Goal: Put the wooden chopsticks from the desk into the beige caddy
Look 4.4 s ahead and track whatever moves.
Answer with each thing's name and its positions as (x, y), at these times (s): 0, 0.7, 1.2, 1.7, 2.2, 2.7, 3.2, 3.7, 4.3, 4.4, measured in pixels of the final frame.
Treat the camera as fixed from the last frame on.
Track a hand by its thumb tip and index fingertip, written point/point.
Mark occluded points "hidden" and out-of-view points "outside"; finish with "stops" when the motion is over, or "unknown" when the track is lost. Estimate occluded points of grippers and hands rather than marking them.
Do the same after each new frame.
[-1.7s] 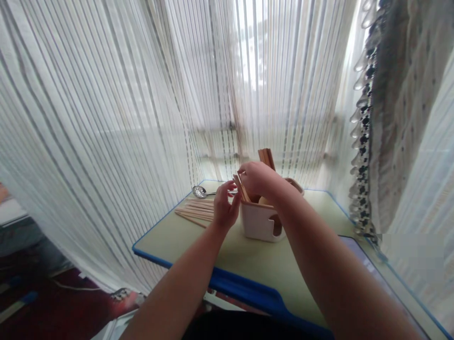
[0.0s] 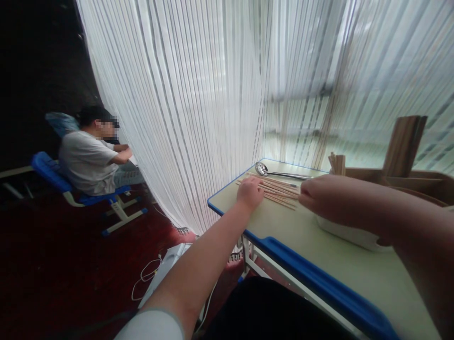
dark brown wooden chopstick: (280, 191) (414, 125) outside hidden outside outside (428, 151) (444, 145) outside outside
left hand: (259, 188)/(264, 184) (316, 176)/(317, 180) (338, 184)/(346, 183) (343, 188)/(346, 171) (347, 195)/(329, 163) (344, 192)/(324, 164) (343, 193)/(323, 166) (352, 194)/(329, 166) (347, 193)/(326, 167) (346, 194)/(327, 167)
right hand: (308, 204)/(313, 210) outside outside outside outside outside (422, 164)/(417, 160) (432, 138)/(417, 140) (439, 142)/(426, 144) outside

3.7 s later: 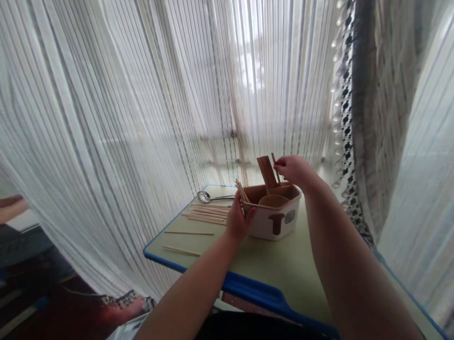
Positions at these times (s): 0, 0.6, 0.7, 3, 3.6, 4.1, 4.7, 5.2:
dark brown wooden chopstick: (277, 172) (280, 172) (283, 165) (299, 147) (282, 167) (280, 173) stops
right hand: (275, 167)/(273, 167) (279, 169)/(277, 170) (285, 155)/(282, 154) (299, 136)/(295, 141) (277, 164)/(278, 168) (279, 176)/(280, 179) (277, 178)/(275, 179) (276, 171)/(276, 170)

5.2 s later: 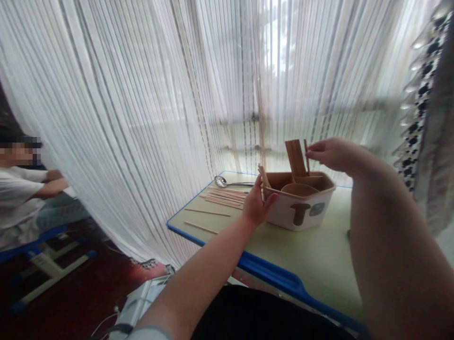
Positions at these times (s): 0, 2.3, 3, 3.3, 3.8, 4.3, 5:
light wooden chopstick: (201, 228) hidden (235, 182) (282, 127) (275, 154) (272, 178) (277, 177)
light wooden chopstick: (207, 212) hidden hidden hidden hidden hidden (282, 147)
left hand: (276, 195)/(262, 174) (230, 206)/(235, 199) (238, 186)/(243, 187) (240, 168)/(241, 160) (271, 183)/(266, 172) (268, 184)/(263, 173) (259, 181)/(258, 171)
right hand: (306, 157)/(306, 156) (245, 222)/(240, 217) (238, 173)/(234, 182) (273, 135)/(274, 142) (274, 151)/(276, 163) (269, 163)/(269, 167) (314, 105)/(301, 118)

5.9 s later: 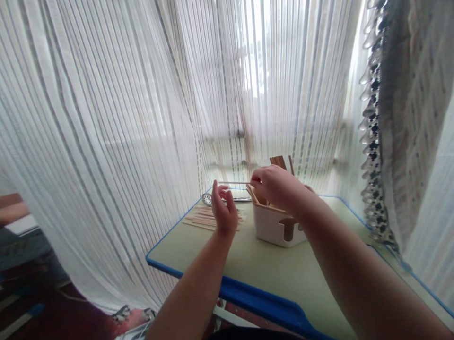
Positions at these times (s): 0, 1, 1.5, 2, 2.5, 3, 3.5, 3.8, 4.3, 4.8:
light wooden chopstick: (240, 183) (255, 170) (267, 190) (278, 190) hidden hidden hidden (268, 190) (259, 195) hidden
left hand: (228, 193)/(218, 181) (248, 198)/(244, 192) (250, 198)/(248, 191) (253, 197)/(256, 191) (259, 203)/(258, 192) (259, 202)/(258, 192) (260, 202)/(260, 193) (260, 201)/(257, 192) (260, 202)/(255, 192) (240, 194)/(234, 184)
right hand: (253, 180)/(255, 185) (256, 178)/(255, 168) (269, 177)/(263, 178) (275, 189)/(284, 195) (272, 196)/(270, 200) (278, 201)/(289, 210) (275, 203)/(269, 207) (275, 198)/(276, 203) (263, 204)/(257, 200) (267, 188)/(260, 178)

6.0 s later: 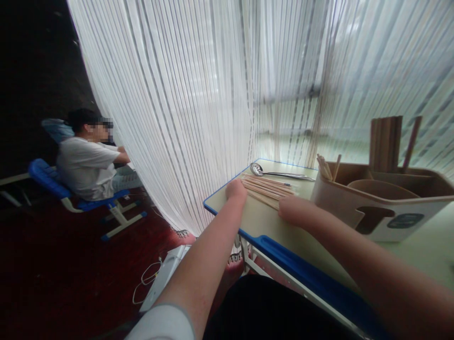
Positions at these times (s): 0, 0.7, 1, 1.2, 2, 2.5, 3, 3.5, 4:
light wooden chopstick: (261, 199) (269, 186) (268, 187) (269, 188) (368, 152) (330, 155) (337, 160) hidden hidden
left hand: (240, 186)/(243, 183) (251, 169)/(255, 171) (256, 171)/(252, 168) (257, 171)/(256, 169) (347, 114)/(339, 103) (340, 173)/(331, 156) (335, 172)/(340, 167) (349, 172)/(342, 171) (254, 155)/(251, 153)
right hand: (283, 211)/(281, 212) (283, 196)/(281, 197) (279, 202)/(279, 202) (279, 205)/(278, 205) (383, 178)/(382, 189) (346, 177)/(342, 182) (348, 154)/(340, 157) (355, 145)/(343, 151) (317, 143)/(313, 137)

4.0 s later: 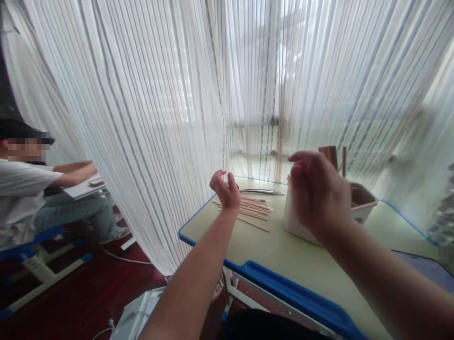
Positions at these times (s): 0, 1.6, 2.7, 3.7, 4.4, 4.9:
light wooden chopstick: (248, 223) (394, 176) (364, 173) (291, 165) (310, 168) (328, 182)
left hand: (231, 177)/(228, 174) (252, 198)/(252, 206) (288, 194)/(277, 172) (265, 179)/(254, 164) (285, 188)/(282, 177) (272, 184)/(279, 180)
right hand: (289, 172)/(283, 164) outside/(422, 173) (381, 180)/(390, 176) (323, 177)/(323, 180) (300, 187)/(302, 197) (303, 186)/(306, 197)

